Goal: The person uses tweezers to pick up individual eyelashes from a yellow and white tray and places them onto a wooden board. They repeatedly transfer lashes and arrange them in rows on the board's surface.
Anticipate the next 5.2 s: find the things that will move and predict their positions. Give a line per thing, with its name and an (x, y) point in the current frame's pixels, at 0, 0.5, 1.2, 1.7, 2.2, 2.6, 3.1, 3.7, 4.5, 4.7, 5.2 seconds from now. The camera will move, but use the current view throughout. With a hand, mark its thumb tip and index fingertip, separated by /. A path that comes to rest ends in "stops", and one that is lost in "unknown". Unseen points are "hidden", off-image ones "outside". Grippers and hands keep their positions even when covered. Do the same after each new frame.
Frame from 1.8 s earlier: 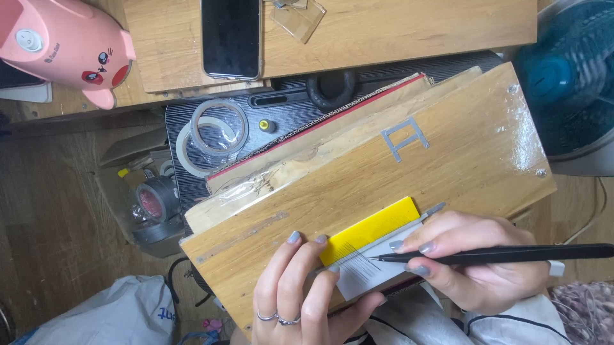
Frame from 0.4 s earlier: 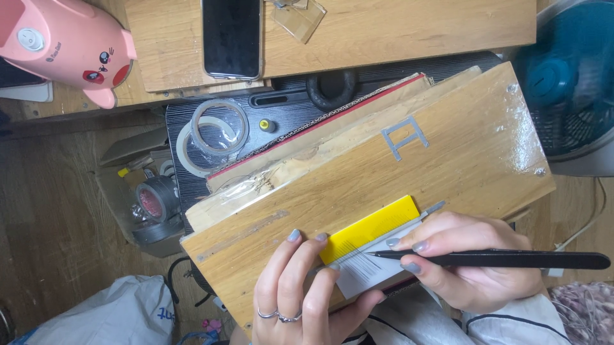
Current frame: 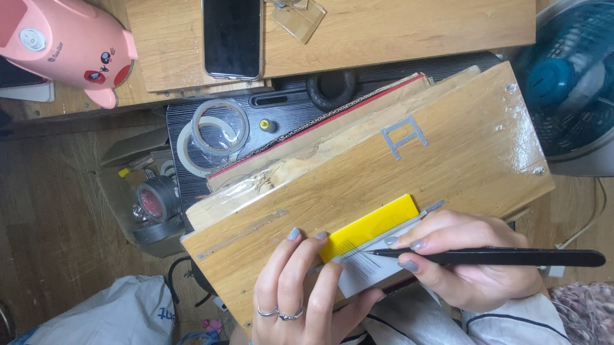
left hand: (379, 291)/(337, 261) (379, 291)/(358, 253) (383, 294)/(328, 263) (380, 290)/(330, 268) (381, 289)/(330, 269) (381, 290)/(329, 270) stops
right hand: (410, 263)/(421, 247) (410, 263)/(420, 248) (412, 264)/(421, 254) (407, 262)/(417, 253) (408, 262)/(420, 249) (410, 263)/(418, 251) (410, 262)/(418, 252) (414, 266)/(422, 250) (413, 262)/(420, 252) (416, 263)/(425, 250) (422, 266)/(435, 250)

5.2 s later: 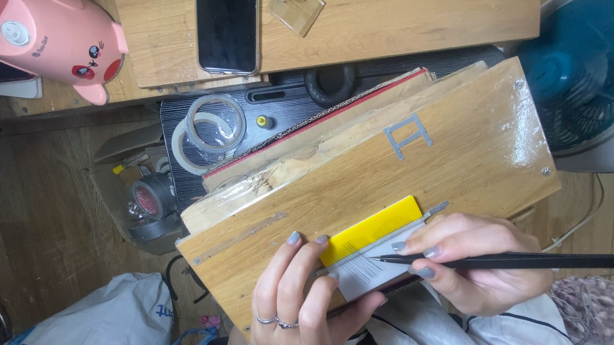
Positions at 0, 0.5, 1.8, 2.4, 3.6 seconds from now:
left hand: (382, 295)/(330, 279) (382, 295)/(329, 281) (381, 294)/(330, 280) (383, 294)/(331, 279) (379, 293)/(345, 256)
right hand: (425, 269)/(439, 253) (421, 270)/(444, 251) (419, 270)/(432, 262) (417, 269)/(425, 262) (417, 272)/(426, 266)

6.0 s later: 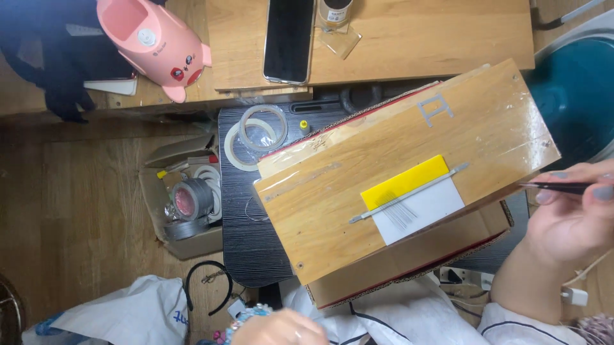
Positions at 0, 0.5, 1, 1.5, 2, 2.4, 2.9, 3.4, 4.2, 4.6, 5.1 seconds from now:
black tweezers: (585, 189) outside (599, 185) (594, 186) (594, 185) (593, 183) (578, 170) (579, 168) (583, 170) stops
small bunch of loose eyelashes: hidden hidden hidden outside outside outside (323, 174) (310, 205) (304, 184) (302, 184) (308, 190)
right hand: (590, 183)/(580, 186) (600, 182)/(598, 179) (583, 172)/(576, 174) (581, 175)/(575, 176) (581, 173)/(572, 174) (579, 172)/(572, 171) (576, 168)/(558, 164) (577, 163)/(570, 163) stops

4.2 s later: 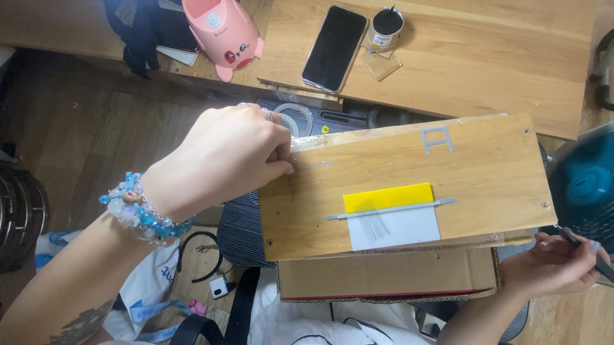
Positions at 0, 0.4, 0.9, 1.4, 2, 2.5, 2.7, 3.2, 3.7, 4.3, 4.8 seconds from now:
black tweezers: (591, 254) (590, 254) (590, 255) (606, 254) (518, 284) (339, 251) (336, 246) (322, 242) (304, 240) (301, 227) (340, 232)
single black eyelash: hidden hidden hidden hidden hidden hidden hidden hidden (284, 180) (280, 184) (287, 200)
left hand: (283, 165)/(267, 168) (282, 160)/(277, 162) (243, 133)/(240, 124) (278, 292)/(276, 275) (298, 253)/(236, 144) (296, 248)/(248, 152) (299, 213)/(249, 156) (278, 251)/(245, 147) (273, 259)/(240, 147) (273, 261)/(237, 152) (275, 262)/(235, 151)
right hand: (586, 245)/(575, 242) (584, 245)/(578, 242) (585, 246)/(576, 244) (608, 252)/(587, 244) (491, 275)/(505, 279) (300, 226)/(315, 219) (302, 223)/(312, 211) (295, 223)/(310, 216) (280, 214)/(294, 204) (281, 193)/(284, 191) (299, 208)/(306, 205)

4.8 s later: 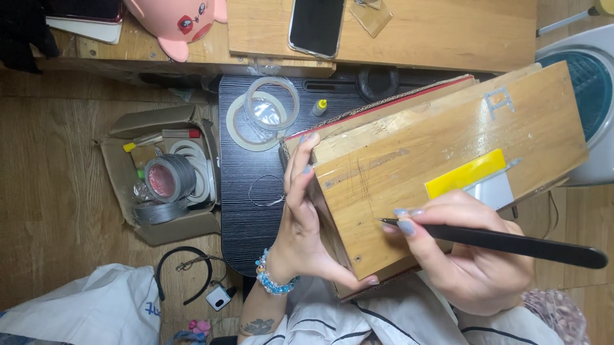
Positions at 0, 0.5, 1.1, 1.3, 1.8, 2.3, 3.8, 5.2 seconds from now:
black tweezers: (492, 241) (560, 231) outside outside outside outside outside (595, 165)
single black eyelash: (374, 211) (417, 241) hidden hidden hidden hidden hidden (504, 191)
left hand: (377, 282)/(311, 171) (380, 282)/(322, 166) (409, 274)/(351, 246) (407, 314)/(356, 271) (442, 307)/(423, 275) (342, 264)/(327, 244) (488, 234)/(501, 188) (474, 228)/(472, 184)
right hand: (405, 219)/(418, 214) (480, 241)/(490, 230) (591, 96)/(600, 98) (578, 88)/(589, 85) (572, 97)/(573, 94) (579, 106)/(579, 106) (586, 125)/(592, 122) (552, 186)/(532, 185)

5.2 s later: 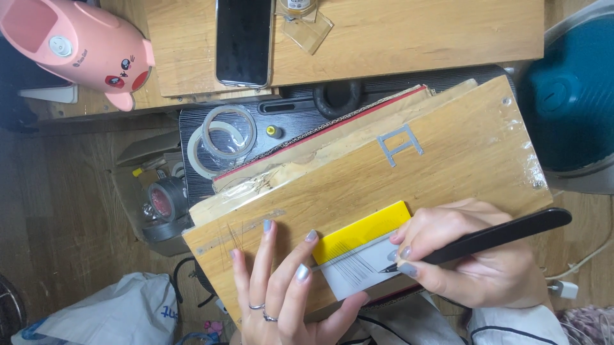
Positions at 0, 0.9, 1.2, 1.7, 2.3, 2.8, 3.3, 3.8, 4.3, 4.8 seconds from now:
black tweezers: (477, 241) (465, 238) (467, 238) (468, 235) (467, 230) (462, 231) stops
left hand: (364, 295)/(302, 271) (364, 293)/(306, 262) (364, 293)/(307, 262) (366, 293)/(310, 263) (366, 291)/(309, 266) (366, 292)/(309, 266) (367, 292)/(309, 268) (363, 291)/(339, 258) (365, 297)/(351, 255) (364, 296)/(353, 251)
right hand: (412, 270)/(408, 258) (402, 260)/(401, 251) (401, 262)/(402, 253) (403, 262)/(404, 252) stops

